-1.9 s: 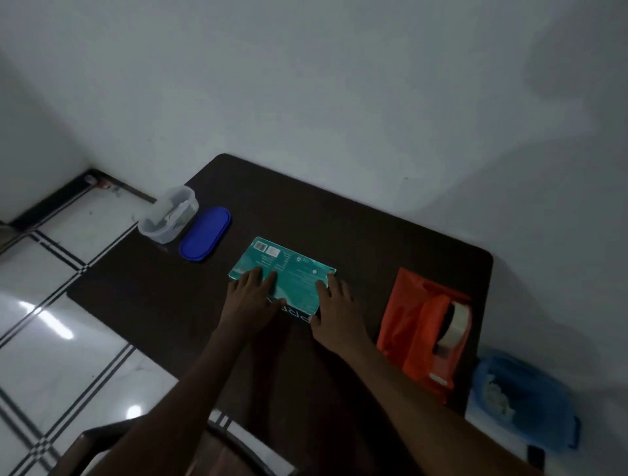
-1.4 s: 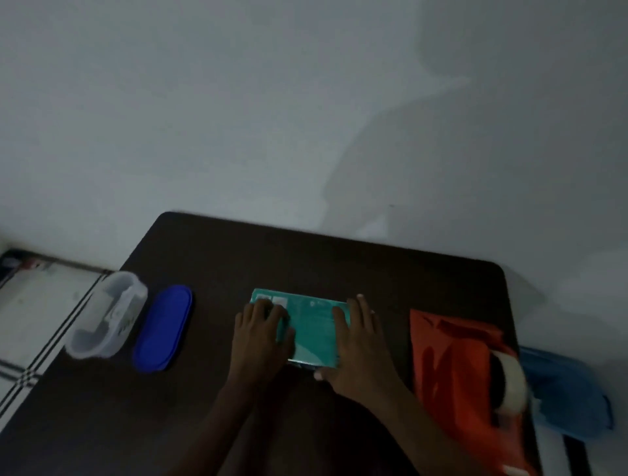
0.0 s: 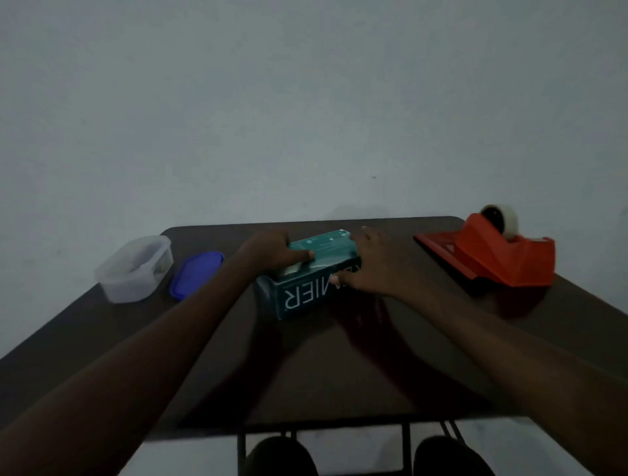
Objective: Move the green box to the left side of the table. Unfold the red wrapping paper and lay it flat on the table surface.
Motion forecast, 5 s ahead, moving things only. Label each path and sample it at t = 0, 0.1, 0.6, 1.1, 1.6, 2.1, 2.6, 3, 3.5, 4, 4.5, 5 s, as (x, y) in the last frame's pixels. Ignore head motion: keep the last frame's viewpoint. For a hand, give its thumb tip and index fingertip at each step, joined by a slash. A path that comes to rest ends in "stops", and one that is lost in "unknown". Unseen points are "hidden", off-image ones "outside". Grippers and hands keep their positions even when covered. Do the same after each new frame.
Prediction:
green Premier box: (312, 272) (306, 279) (201, 310) (143, 329) (133, 327) stops
red and silver wrapping paper: (446, 250) (446, 250) (446, 250) (446, 250) (446, 250) (446, 250) (447, 239) (442, 248) (372, 265) (362, 271) (355, 265) (340, 266)
orange tape dispenser: (505, 253) (505, 253) (505, 253) (505, 253) (505, 253) (505, 253) (500, 255) (494, 252) (439, 252) (428, 252) (434, 253) (434, 253)
left hand: (313, 253)/(285, 252) (303, 262)/(272, 268) (173, 299)/(157, 293) (96, 330)/(92, 319) (237, 262)/(226, 264) (416, 237)/(400, 250) (458, 255)/(449, 259) (435, 254)/(431, 254) (332, 263)/(329, 262) (364, 261)/(345, 249) (339, 245)/(339, 244) (328, 193)/(343, 194)
right hand: (329, 278)/(350, 237) (333, 286)/(348, 251) (235, 293)/(237, 278) (158, 318)/(169, 290) (256, 267)/(271, 257) (446, 217)/(464, 199) (504, 260)/(543, 244) (495, 255)/(528, 240) (430, 257)/(464, 241) (422, 261)/(458, 232) (380, 248)/(376, 245) (343, 274)/(350, 268)

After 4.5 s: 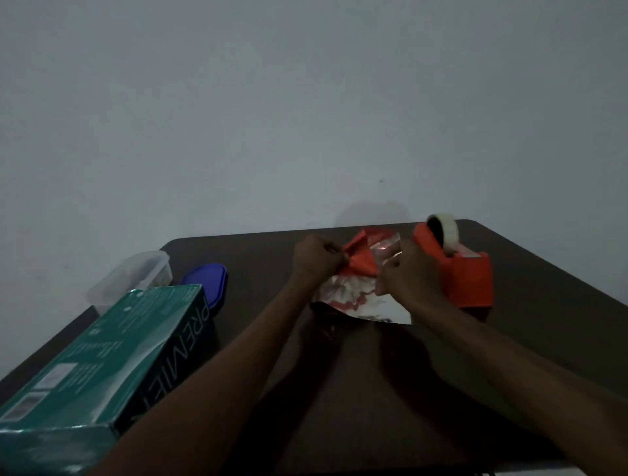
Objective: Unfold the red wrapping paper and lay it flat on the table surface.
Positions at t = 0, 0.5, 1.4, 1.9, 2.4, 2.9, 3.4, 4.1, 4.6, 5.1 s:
red and silver wrapping paper: (361, 278) (339, 279) (336, 255) (339, 277) (338, 300) (332, 298) (332, 301) (338, 305) (338, 309) (329, 320)
left hand: (343, 258)/(343, 256) (328, 206)/(344, 206) (318, 284)/(292, 269) (317, 267)/(307, 249) (301, 268)/(291, 258) (289, 250)/(285, 247) (328, 266)/(308, 251) (324, 272)/(303, 249) (324, 284)/(305, 262) (324, 273)/(304, 254)
right hand: (387, 262)/(382, 258) (348, 289)/(356, 281) (357, 212)/(355, 206) (336, 263)/(339, 246) (331, 278)/(340, 267) (333, 281)/(342, 273) (333, 281)/(342, 264) (338, 282)/(352, 258) (343, 283)/(357, 261) (342, 272)/(357, 253)

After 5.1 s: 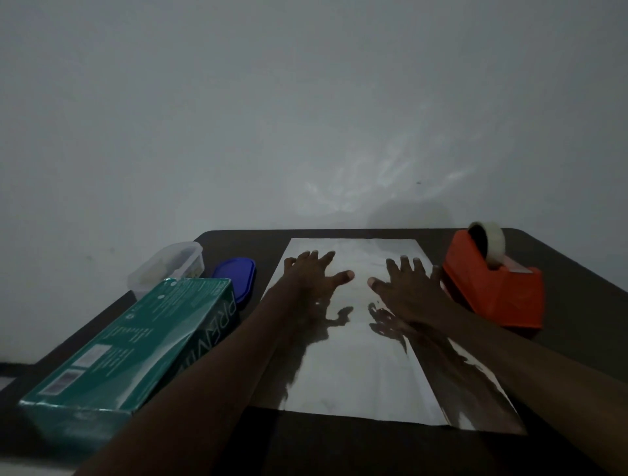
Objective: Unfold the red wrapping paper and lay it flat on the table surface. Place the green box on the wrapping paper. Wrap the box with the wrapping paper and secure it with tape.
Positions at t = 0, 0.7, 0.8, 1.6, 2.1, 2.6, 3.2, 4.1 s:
green Premier box: (137, 348) (137, 348) (170, 365) (287, 293) (347, 260) (355, 271) (353, 270) (351, 266)
red and silver wrapping paper: (363, 316) (363, 316) (363, 316) (363, 316) (363, 316) (363, 316) (363, 316) (354, 339)
left hand: (354, 276)/(334, 254) (242, 286)/(196, 283) (230, 313)/(187, 286) (329, 268)/(299, 252) (331, 267)/(319, 254) (333, 281)/(315, 255) (315, 235)/(303, 245) (323, 245)/(319, 239)
right hand: (372, 276)/(390, 257) (250, 268)/(265, 282) (234, 271)/(250, 287) (329, 239)/(333, 251) (393, 251)/(397, 264) (411, 254)/(417, 273) (376, 240)/(400, 226) (336, 269)/(356, 243)

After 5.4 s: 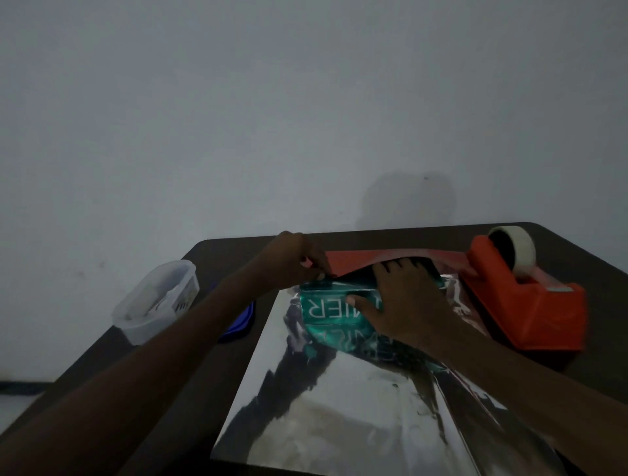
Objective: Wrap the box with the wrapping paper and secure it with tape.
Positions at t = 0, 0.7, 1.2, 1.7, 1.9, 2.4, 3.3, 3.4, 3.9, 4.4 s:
green Premier box: (361, 297) (357, 301) (350, 306) (350, 307) (348, 308) (347, 309) (353, 303) (353, 303) (360, 292) (363, 285)
red and silver wrapping paper: (373, 358) (371, 362) (366, 359) (366, 356) (365, 356) (366, 352) (366, 345) (367, 345) (370, 327) (371, 318)
left hand: (318, 274)/(329, 271) (330, 293)/(331, 279) (318, 294)/(316, 288) (309, 297)/(309, 291) (308, 296)/(309, 290) (306, 297)/(307, 294) (344, 281)/(351, 278) (344, 279)/(351, 279) (342, 270)/(352, 270) (342, 268)/(350, 268)
right hand: (349, 296)/(379, 282) (378, 290)/(379, 262) (378, 288)/(371, 264) (406, 301)/(383, 286) (404, 299)/(384, 280) (395, 291)/(390, 290) (399, 296)/(388, 285) (399, 293)/(387, 286) (413, 284)/(391, 274) (415, 280)/(401, 280)

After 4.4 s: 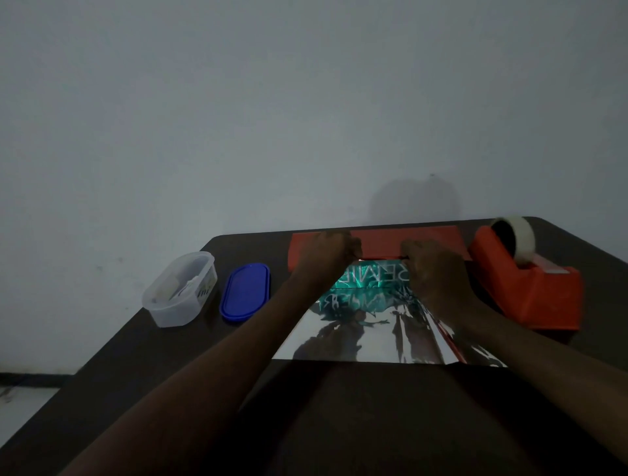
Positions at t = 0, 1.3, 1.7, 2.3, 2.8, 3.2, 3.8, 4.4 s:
green Premier box: (373, 272) (371, 271) (375, 270) (387, 271) stops
piece of clear tape: hidden hidden hidden hidden hidden hidden (559, 271) (540, 282)
left hand: (353, 256)/(360, 256) (334, 256)/(339, 252) (370, 245)/(380, 244) (372, 252)/(379, 252) stops
right hand: (421, 267)/(408, 267) (415, 260)/(416, 262) (418, 262)/(415, 264) (439, 240)/(439, 241) (567, 248)/(568, 253) (556, 263)/(566, 267) (553, 275)/(565, 286) (529, 286)/(528, 292)

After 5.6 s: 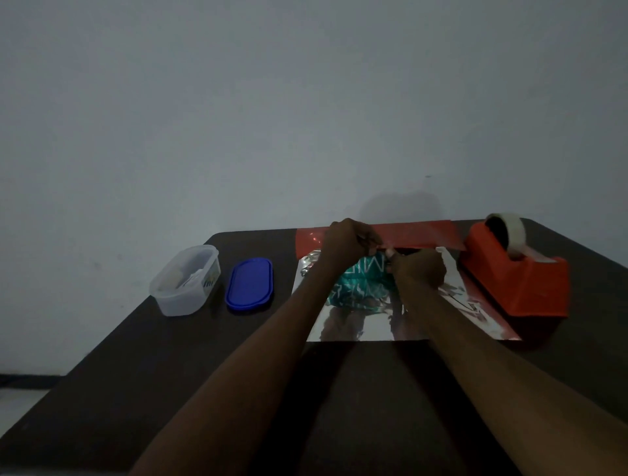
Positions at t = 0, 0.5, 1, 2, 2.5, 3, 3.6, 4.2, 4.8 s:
green Premier box: (371, 265) (380, 264) (383, 259) (389, 259) (403, 262) (421, 265) stops
red and silver wrapping paper: (383, 292) (386, 292) (383, 286) (389, 286) (404, 292) (416, 293) stops
left hand: (372, 248)/(375, 241) (381, 245)/(378, 240) (378, 245)/(382, 235) (379, 245)/(379, 244) (384, 248)/(381, 245) (382, 245)/(381, 233) (537, 301)/(516, 216) (523, 302)/(499, 215) (485, 275)/(473, 218)
right hand: (391, 249)/(414, 256) (412, 248)/(409, 254) (404, 246)/(394, 245) (400, 250)/(396, 250) (445, 218)/(446, 223) (549, 247)/(568, 248) (538, 255)/(543, 258) (558, 273)/(558, 282) (542, 272)/(537, 280)

